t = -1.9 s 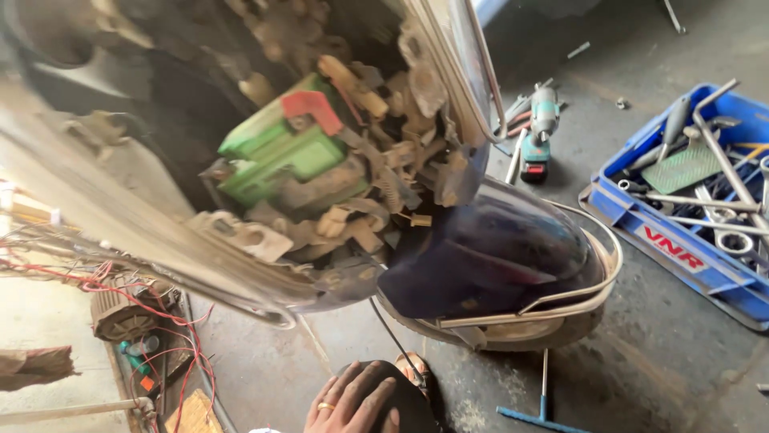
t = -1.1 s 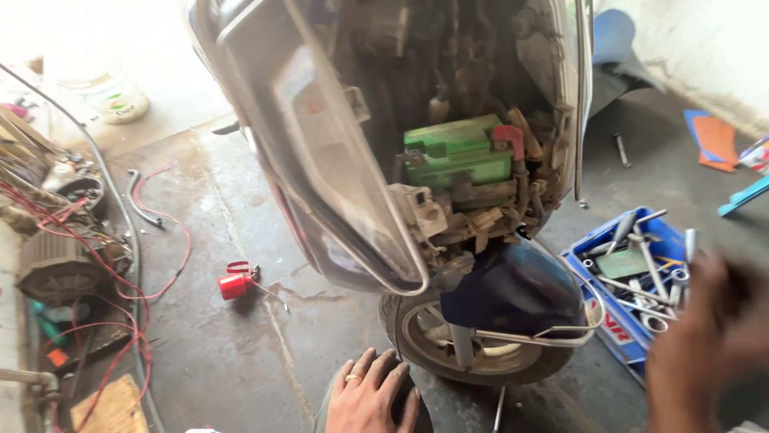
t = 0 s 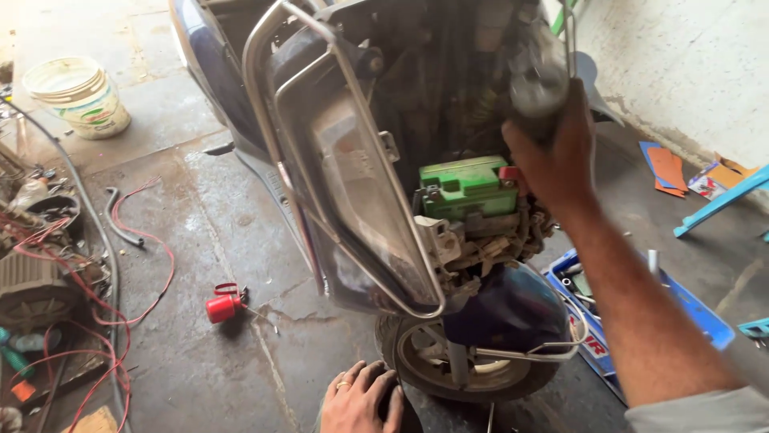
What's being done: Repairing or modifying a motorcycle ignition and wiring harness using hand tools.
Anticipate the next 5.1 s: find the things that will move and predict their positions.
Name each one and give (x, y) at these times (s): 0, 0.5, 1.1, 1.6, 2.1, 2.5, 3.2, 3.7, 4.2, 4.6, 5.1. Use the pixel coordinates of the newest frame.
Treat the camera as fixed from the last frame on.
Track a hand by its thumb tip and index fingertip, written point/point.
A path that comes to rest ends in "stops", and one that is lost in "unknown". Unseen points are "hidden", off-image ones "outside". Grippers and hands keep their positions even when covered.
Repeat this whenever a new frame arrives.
metal ignition lock assembly: (536, 84) (539, 153) (564, 168) (551, 170) (540, 159) (538, 163) (532, 179) (536, 178) (527, 177) (527, 186) (537, 192)
key with black and yellow strap: hidden (563, 220) (601, 223) (586, 227) (555, 208) (551, 203) (537, 220) (535, 220) (524, 215) (521, 231) (549, 220)
left hand: (398, 392)/(392, 371) (401, 389)/(394, 365) (406, 386)/(404, 350) (472, 173)/(481, 161) (461, 171)/(478, 146) (521, 199)/(547, 107) (505, 170)/(531, 122) (496, 166)/(527, 117) (515, 168)/(519, 118) (517, 181)/(520, 134) (525, 183)/(533, 124)
right hand: (507, 130)/(544, 88) (507, 170)/(545, 145) (538, 183)/(569, 160) (530, 184)/(562, 155) (515, 178)/(542, 151) (521, 181)/(540, 149) (574, 204)/(574, 212) (536, 227)/(573, 204) (532, 216)/(556, 214) (515, 227)/(542, 226) (526, 220)/(554, 220)

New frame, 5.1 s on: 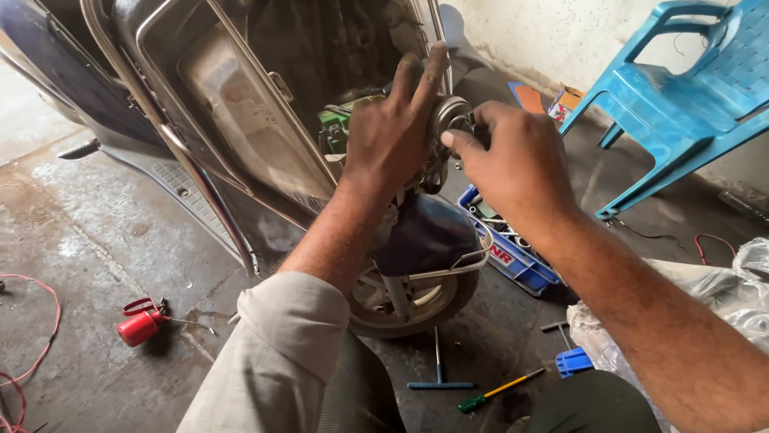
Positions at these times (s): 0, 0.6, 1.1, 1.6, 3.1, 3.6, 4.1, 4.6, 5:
metal ignition lock assembly: (448, 115) (443, 122) (449, 121) (445, 120) (449, 117) (441, 122) (441, 129) (441, 80) (447, 103)
key with black and yellow strap: (463, 132) (451, 142) (465, 141) hidden (476, 155) (471, 173) (469, 173) (476, 159) (475, 175)
left hand: (438, 111)/(433, 53) (433, 129)/(430, 55) (429, 117)/(435, 56) (435, 111)/(434, 56) (432, 119)/(436, 56) (423, 130)/(434, 59) (417, 120)/(438, 64) (409, 33)/(399, 14) (452, 75)/(443, 67)
right hand: (445, 136)/(466, 133) (449, 148)/(470, 146) (437, 136)/(464, 127) (462, 124)/(470, 146) (501, 120)/(467, 129) (467, 127)/(447, 149) (460, 133)/(451, 151) (481, 90)/(460, 114) (483, 109)/(446, 137)

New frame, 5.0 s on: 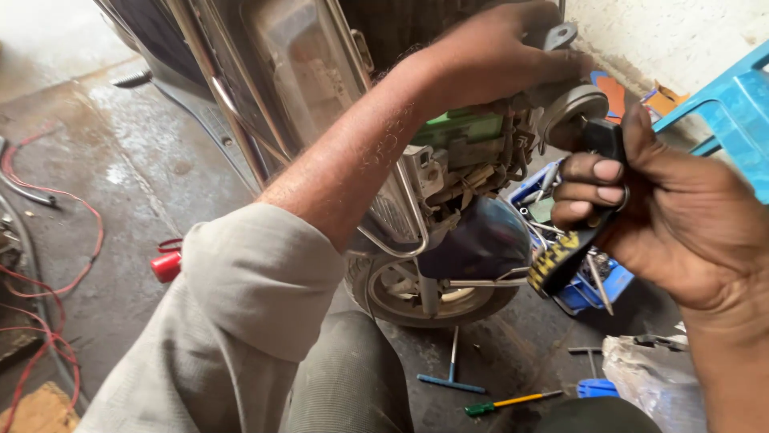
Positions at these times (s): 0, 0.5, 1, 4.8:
key with black and yellow strap: (597, 192) (570, 164) (576, 179) (584, 104)
left hand: (585, 58)/(568, 46) (591, 46)/(554, 55) (521, 50)/(510, 51) unknown
right hand: (641, 110)/(567, 136) (608, 110)/(584, 141) (578, 135)/(578, 144) (559, 119)/(576, 152)

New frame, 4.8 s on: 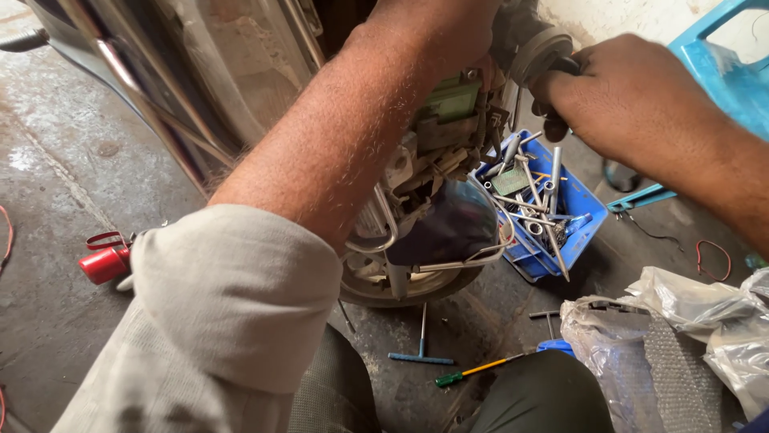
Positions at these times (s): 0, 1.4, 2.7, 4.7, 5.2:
metal ignition lock assembly: hidden (523, 42) (520, 15) (500, 58) (500, 58)
key with black and yellow strap: (570, 72) (564, 109) (620, 27) (509, 108) (509, 108)
yellow screwdriver with green handle: (479, 368) (479, 368) (479, 368) (487, 367) (549, 268)
right hand: (544, 90)/(560, 125) (604, 57)/(568, 80) (576, 35)/(619, 2) (466, 361)/(461, 361) (528, 347)/(514, 325)

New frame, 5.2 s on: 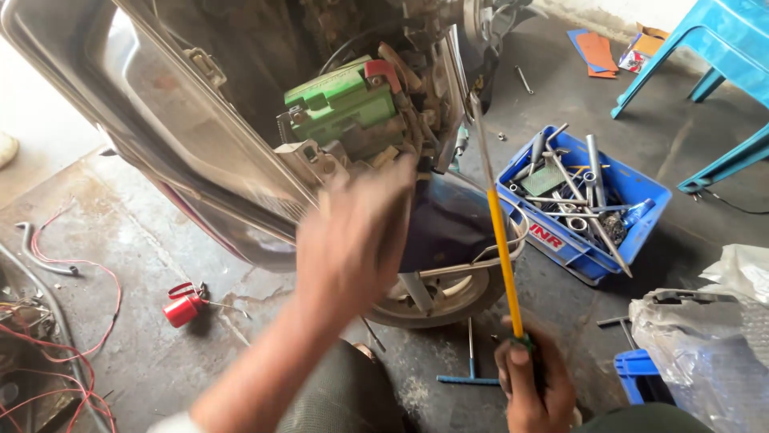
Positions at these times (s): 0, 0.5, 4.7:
metal ignition lock assembly: (463, 17) (461, 44) (358, 64)
yellow screwdriver with green handle: (502, 253) (493, 222) (445, 231)
left hand: (408, 207)/(401, 171) (442, 61)/(423, 34) (363, 24)/(362, 50)
right hand: (521, 343)/(513, 323) (515, 289)/(504, 275) (473, 282)/(457, 278)

